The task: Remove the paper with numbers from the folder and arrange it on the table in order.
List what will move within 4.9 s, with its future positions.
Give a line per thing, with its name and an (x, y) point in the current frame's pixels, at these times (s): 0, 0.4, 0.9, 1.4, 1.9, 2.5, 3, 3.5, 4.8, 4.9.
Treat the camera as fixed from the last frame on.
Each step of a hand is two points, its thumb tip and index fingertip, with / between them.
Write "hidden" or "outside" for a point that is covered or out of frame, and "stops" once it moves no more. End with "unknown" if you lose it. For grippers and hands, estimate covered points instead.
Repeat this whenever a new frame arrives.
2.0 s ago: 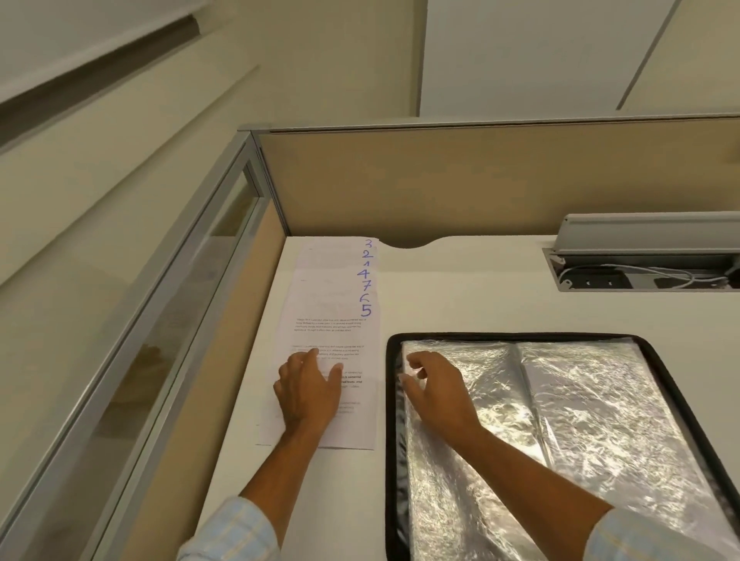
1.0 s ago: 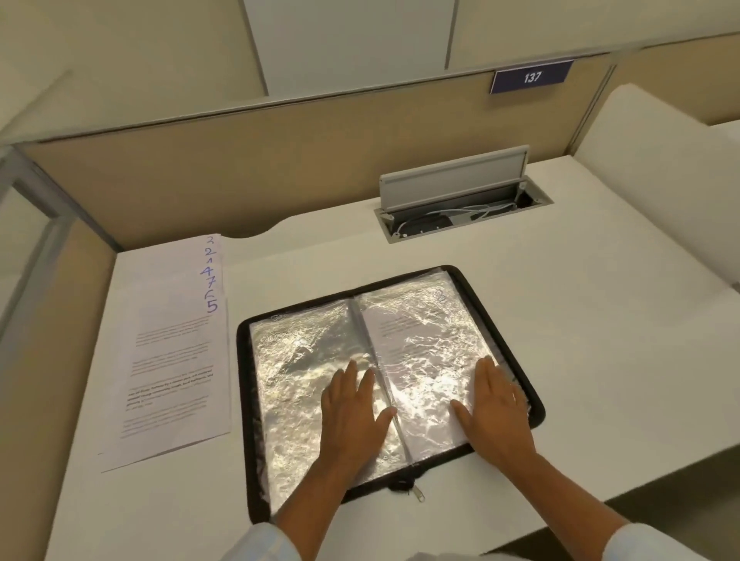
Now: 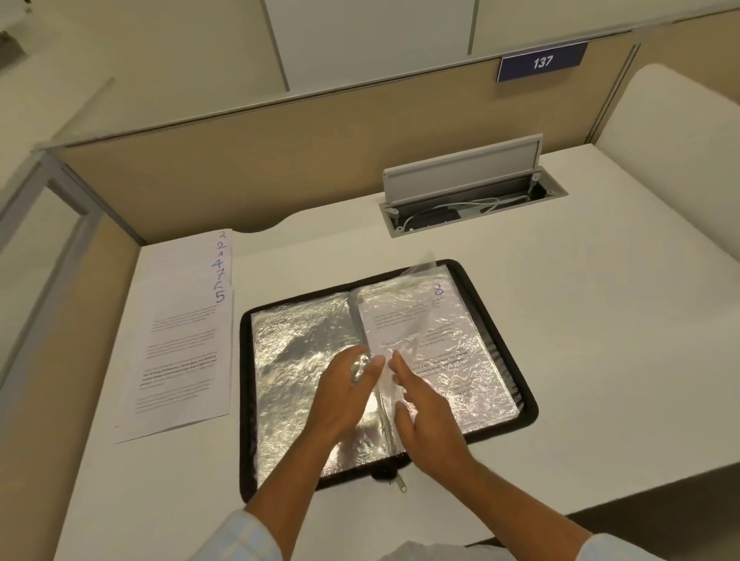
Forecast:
paper numbered 8: (437, 359) (437, 359) (437, 359) (437, 359) (437, 359) (437, 359) (434, 358) (434, 362) (408, 289) (404, 290)
clear plastic sleeve: (399, 341) (336, 337) (310, 391) (317, 357) stops
left hand: (381, 356)/(375, 348) (344, 350)/(345, 342) (282, 388)/(282, 392) (277, 397)/(245, 375) (384, 331)/(369, 306) (392, 303)/(391, 302) (385, 284)/(394, 285) (395, 302)/(395, 298) (365, 231)/(367, 225) (361, 234)/(357, 218)
right hand: (400, 400)/(396, 352) (356, 435)/(350, 380) (367, 406)/(373, 362) (416, 386)/(424, 350) (450, 348)/(458, 316) (455, 333)/(458, 304) (455, 323)/(464, 295) (453, 322)/(455, 305) (423, 241)/(423, 239) (421, 239)/(419, 244)

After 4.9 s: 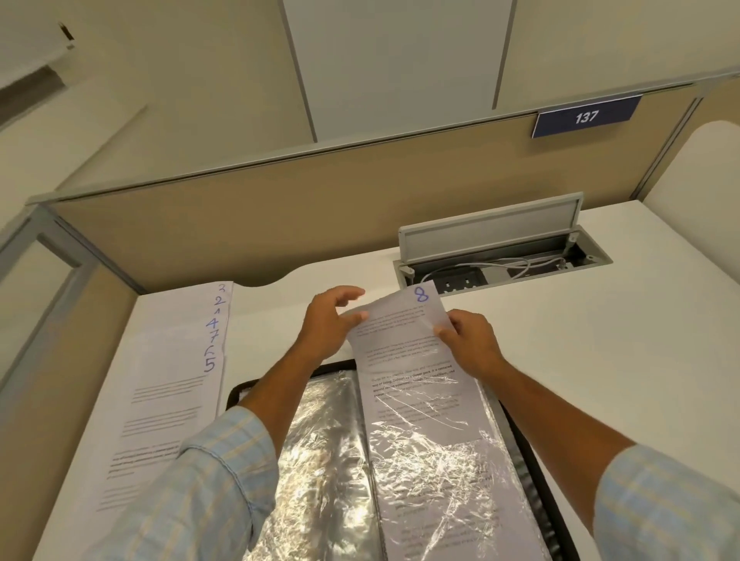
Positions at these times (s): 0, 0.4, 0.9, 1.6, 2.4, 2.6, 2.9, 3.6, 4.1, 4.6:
paper numbered 8: (414, 385) (378, 331) (303, 298) (206, 421) (145, 482) (151, 473) (152, 475) (144, 470) stops
left hand: (366, 314)/(364, 295) (340, 333)/(316, 316) (255, 320)/(261, 315) (133, 432)/(141, 426) (78, 485)/(88, 481) (84, 475)/(94, 473) (88, 476)/(89, 481) (185, 479)/(168, 454) (340, 526)/(321, 464) outside/(353, 503)
right hand: (437, 324)/(435, 327) (409, 286)/(403, 289) (352, 269)/(350, 262) (276, 426)/(268, 424) (196, 473)/(193, 469) (199, 466)/(198, 456) (209, 469)/(210, 458) (260, 487)/(278, 439) (404, 508)/(448, 471) (459, 532)/(487, 508)

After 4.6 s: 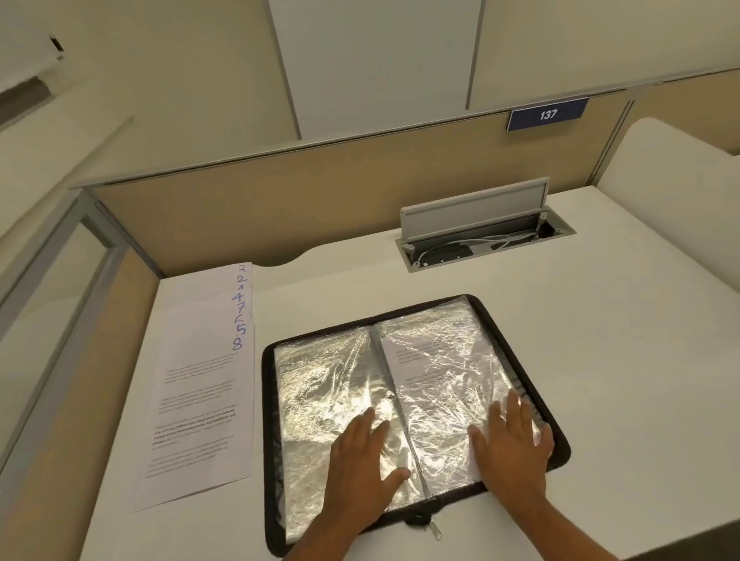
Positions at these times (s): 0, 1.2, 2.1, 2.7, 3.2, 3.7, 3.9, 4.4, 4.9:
paper numbered 9: (445, 393) (445, 393) (445, 393) (445, 393) (445, 393) (462, 389) (457, 396) (458, 396) (438, 345)
clear plastic sleeve: (449, 390) (349, 391) (341, 409) stops
left hand: (409, 467)/(388, 418) (375, 377)/(356, 361) (316, 404)/(291, 377) (410, 348)/(404, 320) (409, 340)/(419, 329) (408, 318)/(415, 325) (399, 318)/(410, 322) (410, 335)/(412, 328) (394, 285)/(398, 287)
right hand: (475, 432)/(495, 417) (369, 445)/(376, 390) (430, 405)/(437, 377) (469, 363)/(473, 336) (471, 355)/(472, 325) (476, 341)/(474, 326) (478, 341)/(475, 338) (479, 343)/(476, 341) (474, 350)/(475, 331)

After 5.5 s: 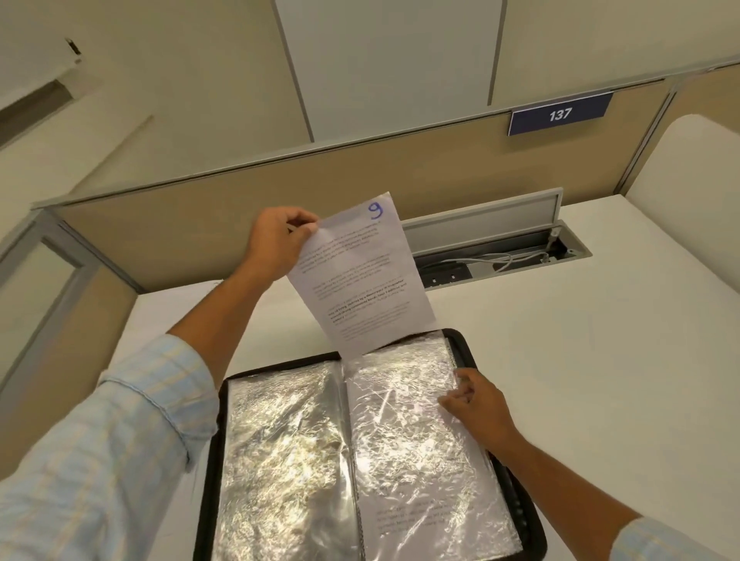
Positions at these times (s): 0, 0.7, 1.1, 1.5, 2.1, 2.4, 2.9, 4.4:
paper numbered 9: (361, 275) (292, 324) (259, 356) (193, 445) (131, 483) (138, 482) stops
left hand: (310, 224)/(316, 223) (231, 242)/(241, 238) (171, 328)/(147, 312) (136, 442)/(146, 441) (74, 480)/(80, 490) (88, 475)/(87, 472) (159, 453)/(142, 437) (329, 449)/(307, 399)
right hand: (442, 401)/(452, 376) (359, 327)/(361, 305) (316, 363)/(308, 359) (252, 439)/(245, 448) (188, 477)/(184, 484) (178, 474)/(186, 464) (203, 444)/(222, 401) (433, 398)/(436, 359)

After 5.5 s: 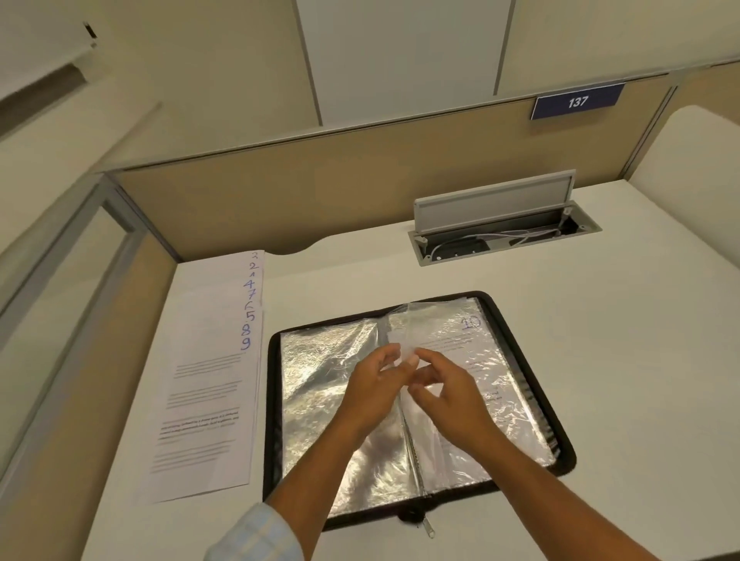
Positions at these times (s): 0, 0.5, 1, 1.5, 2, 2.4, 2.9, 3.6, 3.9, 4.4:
paper numbered 10: (474, 393) (474, 393) (474, 393) (474, 393) (474, 393) (474, 393) (472, 389) (466, 398) (469, 397) (453, 347)
clear plastic sleeve: (430, 376) (358, 390) (339, 415) (342, 407) stops
left hand: (416, 359)/(404, 344) (331, 376)/(338, 371) (289, 409)/(291, 410) (311, 396)/(316, 374) (400, 358)/(392, 331) (427, 337)/(419, 311) (414, 320)/(418, 320) (416, 324)/(423, 323) (422, 326)/(424, 323) (416, 292)/(419, 290)
right hand: (413, 386)/(412, 351) (378, 409)/(388, 367) (377, 455)/(381, 407) (403, 429)/(404, 387) (458, 373)/(467, 337) (474, 361)/(478, 323) (478, 338)/(491, 309) (486, 340)/(481, 344) stops

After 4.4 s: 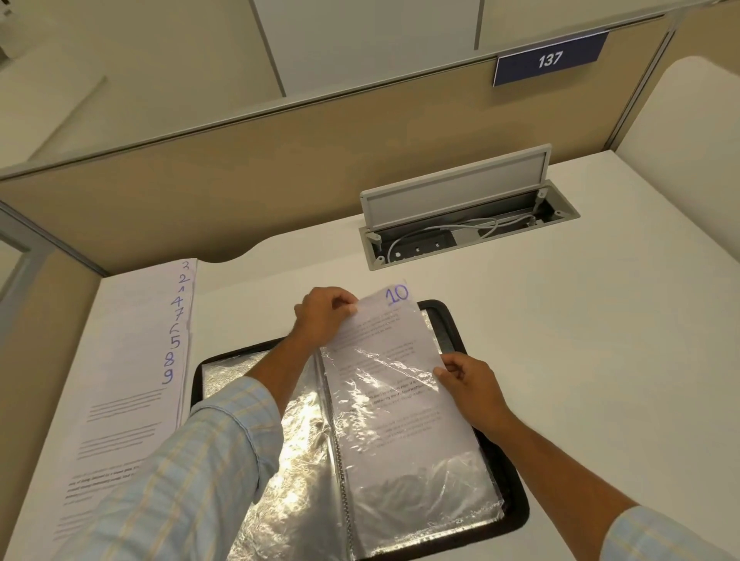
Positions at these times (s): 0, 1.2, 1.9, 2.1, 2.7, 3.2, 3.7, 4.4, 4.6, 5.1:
paper numbered 10: (391, 382) (247, 275) (150, 375) (128, 427) (106, 493) (114, 490) (111, 491) stops
clear plastic sleeve: (289, 451) (289, 451) (289, 451) (289, 451) (289, 451) (289, 451) (289, 451) (289, 451) (270, 454) (309, 417)
left hand: (355, 311)/(357, 309) (175, 203)/(184, 198) (47, 389)/(52, 363) (56, 449)/(66, 430) (34, 510)/(46, 501) (43, 505)/(54, 492) (75, 505)/(46, 494) (171, 498)/(177, 465) (162, 505)/(175, 470) (210, 509)/(203, 492)
right hand: (438, 369)/(431, 367) (335, 284)/(354, 236) (212, 380)/(202, 375) (187, 428)/(170, 425) (160, 498)/(155, 494) (156, 504)/(152, 490) (138, 509)/(150, 478) outside/(224, 468) (221, 523)/(231, 483) (328, 460)/(328, 465)

